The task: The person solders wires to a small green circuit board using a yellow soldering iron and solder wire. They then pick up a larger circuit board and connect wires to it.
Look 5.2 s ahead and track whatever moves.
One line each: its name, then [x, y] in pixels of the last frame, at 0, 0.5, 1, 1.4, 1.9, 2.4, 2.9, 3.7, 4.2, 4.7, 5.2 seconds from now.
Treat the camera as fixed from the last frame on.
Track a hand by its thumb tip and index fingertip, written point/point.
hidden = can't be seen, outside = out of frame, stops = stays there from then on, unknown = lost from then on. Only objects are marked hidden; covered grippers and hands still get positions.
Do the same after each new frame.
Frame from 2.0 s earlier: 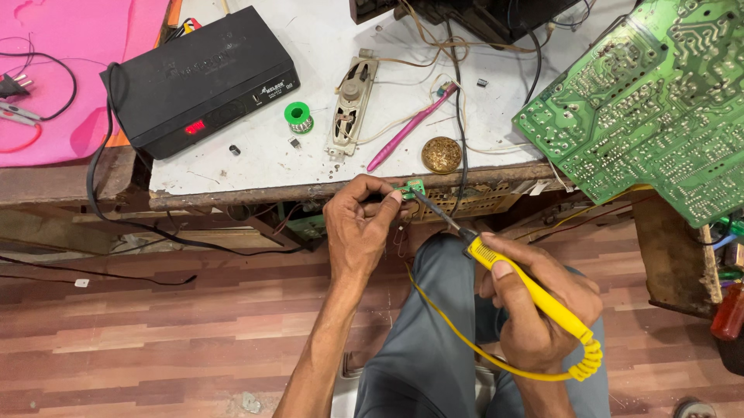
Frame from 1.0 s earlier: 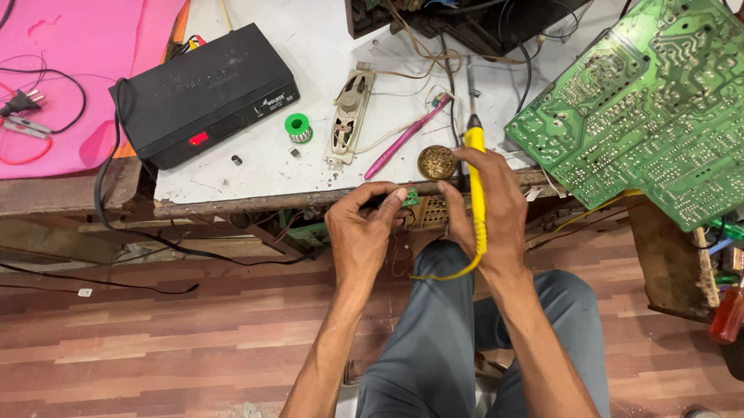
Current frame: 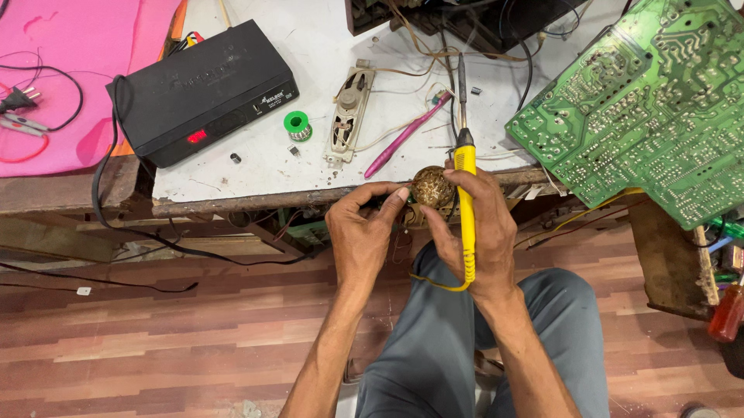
small green circuit board with thin wires: [410, 198] [408, 197] [407, 197] [403, 198] [400, 201] [398, 202] stops
yellow soldering iron: [466, 170] [462, 176] [486, 153] [493, 178] [503, 276] [479, 275] [477, 272] stops
round tin of brown flux: [432, 187] [430, 193] [455, 170] [449, 165] stops
left hand: [403, 191]/[400, 188] [404, 192]/[400, 187] [400, 199]/[399, 198] [391, 205]/[392, 208] [387, 207]/[387, 208] [384, 209]/[385, 212] stops
right hand: [424, 208]/[454, 172] [423, 212]/[449, 179] [448, 189]/[472, 156] [469, 195]/[483, 172] [523, 285]/[510, 253] [494, 276]/[484, 252] [489, 271]/[478, 247] [483, 267]/[474, 242] [479, 267]/[471, 242] [476, 268]/[468, 245] [482, 271]/[475, 247]

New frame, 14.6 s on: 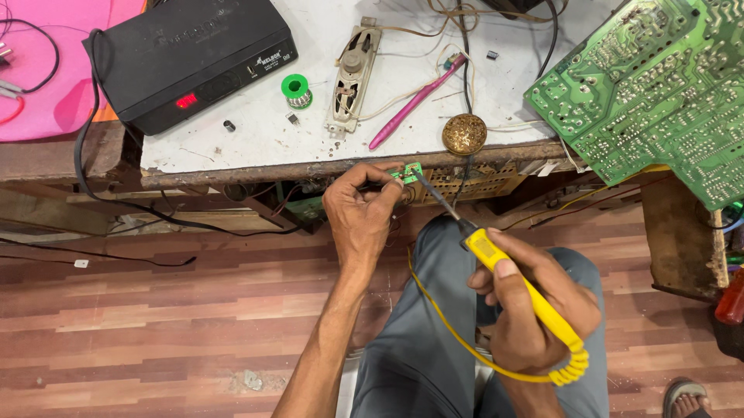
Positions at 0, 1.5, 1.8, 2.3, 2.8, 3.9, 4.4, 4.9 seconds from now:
small green circuit board with thin wires: [406, 173] [408, 175] [408, 174] [407, 174] [408, 173] [405, 179] [400, 178] [341, 192]
yellow soldering iron: [493, 257] [499, 258] [493, 258] [495, 260] [493, 266] [522, 306] [531, 309] [506, 284]
left hand: [395, 184]/[396, 186] [395, 184]/[397, 186] [396, 184]/[397, 185] [394, 183]/[396, 184] [394, 184]/[396, 184] [391, 193]/[390, 191] [383, 189]/[381, 189] [317, 202]/[314, 194]
right hand: [507, 260]/[499, 232] [514, 264]/[504, 235] [509, 262]/[499, 233] [509, 267]/[498, 238] [511, 275]/[498, 242] [550, 326]/[539, 288] [557, 330]/[546, 289] [523, 292]/[514, 259]

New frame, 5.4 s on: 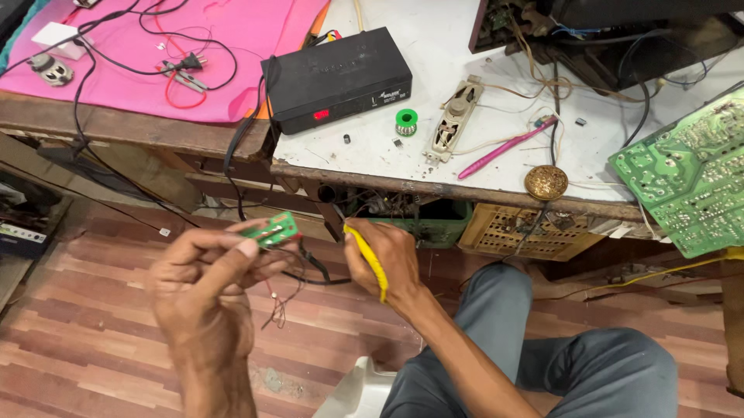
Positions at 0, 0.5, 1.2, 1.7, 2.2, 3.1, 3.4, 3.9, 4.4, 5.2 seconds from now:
small green circuit board with thin wires: [270, 232] [319, 230] [346, 225] [357, 225] [361, 224] [365, 222] stops
yellow soldering iron: [358, 240] [337, 216] [532, 310] [506, 317] [506, 323] [515, 325] [504, 330] [503, 329] [502, 330] [523, 328]
left hand: [241, 244]/[240, 239] [299, 241]/[296, 240] [329, 238]/[326, 234] [341, 237]/[341, 234] [346, 235]/[345, 233] [349, 234]/[349, 232] [347, 232]/[349, 230] [348, 234]/[350, 232] [349, 234]/[351, 232] [349, 231]/[349, 225]
right hand: [352, 238]/[348, 224] [325, 236]/[330, 202] [563, 323]/[534, 291] [540, 335]/[517, 302] [541, 340]/[518, 305] [540, 343]/[525, 314] [533, 345]/[516, 313] [531, 348]/[514, 316] [527, 347]/[513, 315] [543, 349]/[522, 302]

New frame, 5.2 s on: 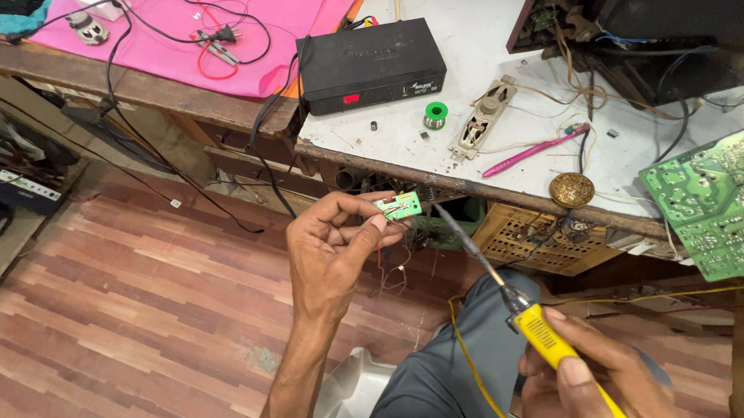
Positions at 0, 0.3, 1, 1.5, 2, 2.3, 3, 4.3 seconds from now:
small green circuit board with thin wires: [399, 207] [395, 205] [397, 205] [400, 205] [405, 203] [407, 202] [414, 205] [384, 200]
yellow soldering iron: [543, 336] [540, 336] [538, 335] [537, 335] [536, 337] [533, 342] [519, 340] [546, 352]
left hand: [379, 219]/[379, 212] [381, 221]/[379, 206] [384, 221]/[380, 183] [387, 222]/[385, 182] [388, 221]/[385, 180] [392, 225]/[388, 182] [399, 228]/[398, 184] [370, 225]/[363, 179]
right hand: [564, 359]/[544, 310] [569, 365]/[554, 323] [565, 360]/[551, 320] [568, 361]/[554, 321] [568, 363]/[553, 325] [560, 364]/[549, 327] [545, 361]/[530, 328] [555, 353]/[541, 309]

